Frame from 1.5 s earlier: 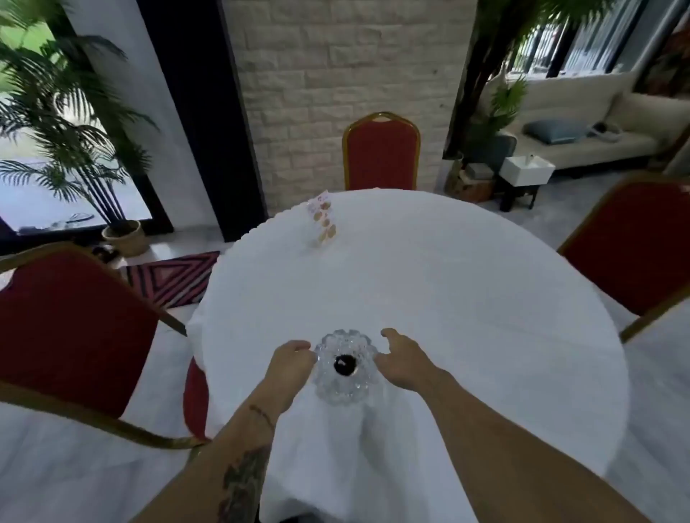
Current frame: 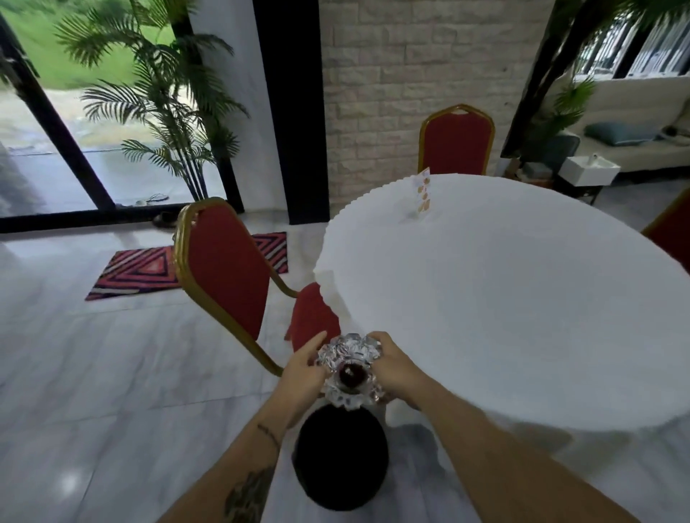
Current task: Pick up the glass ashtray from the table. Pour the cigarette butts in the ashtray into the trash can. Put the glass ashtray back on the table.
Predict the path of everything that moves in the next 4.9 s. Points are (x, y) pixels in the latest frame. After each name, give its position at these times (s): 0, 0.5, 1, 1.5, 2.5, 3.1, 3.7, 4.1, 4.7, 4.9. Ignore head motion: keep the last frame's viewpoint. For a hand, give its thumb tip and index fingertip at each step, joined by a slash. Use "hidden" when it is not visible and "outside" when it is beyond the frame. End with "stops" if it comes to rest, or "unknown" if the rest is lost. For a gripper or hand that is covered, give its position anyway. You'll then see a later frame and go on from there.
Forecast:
clear glass ashtray: (350, 370) (326, 411) (330, 435) (332, 437) (335, 438) stops
left hand: (327, 370)/(327, 331) (305, 415)/(313, 381) (315, 436)/(319, 416) (316, 442)/(321, 418) (325, 447)/(332, 431) (326, 447)/(333, 435) (325, 440)/(331, 429) (322, 443)/(330, 429) (319, 435)/(326, 424) (322, 434)/(326, 423)
right hand: (375, 365)/(364, 341) (338, 403)/(339, 378) (341, 433)/(339, 411) (345, 436)/(340, 413) (353, 444)/(340, 428) (350, 441)/(339, 432) (353, 433)/(339, 426) (350, 437)/(337, 425) (347, 432)/(337, 417) (351, 430)/(341, 413)

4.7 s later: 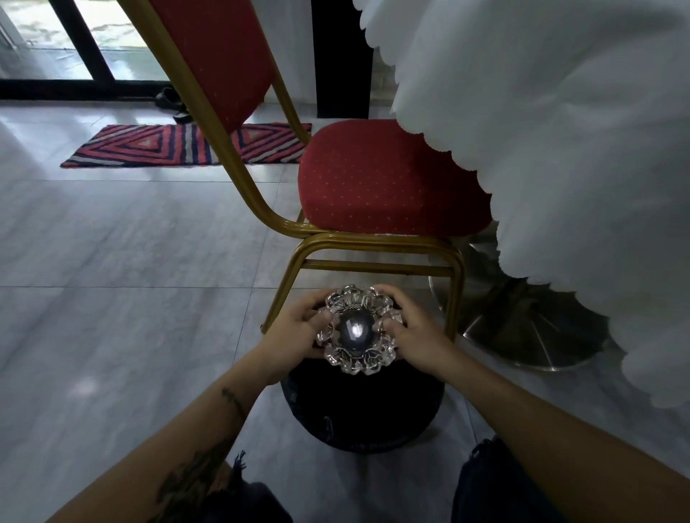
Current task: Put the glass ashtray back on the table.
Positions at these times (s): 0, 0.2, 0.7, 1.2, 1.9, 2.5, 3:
clear glass ashtray: (359, 329) (362, 331) (323, 269) hidden outside outside outside
left hand: (329, 312)/(343, 294) (333, 314)/(343, 300) (268, 241)/(293, 224) unknown
right hand: (381, 317)/(368, 284) (388, 320)/(372, 289) (370, 249)/(343, 216) unknown

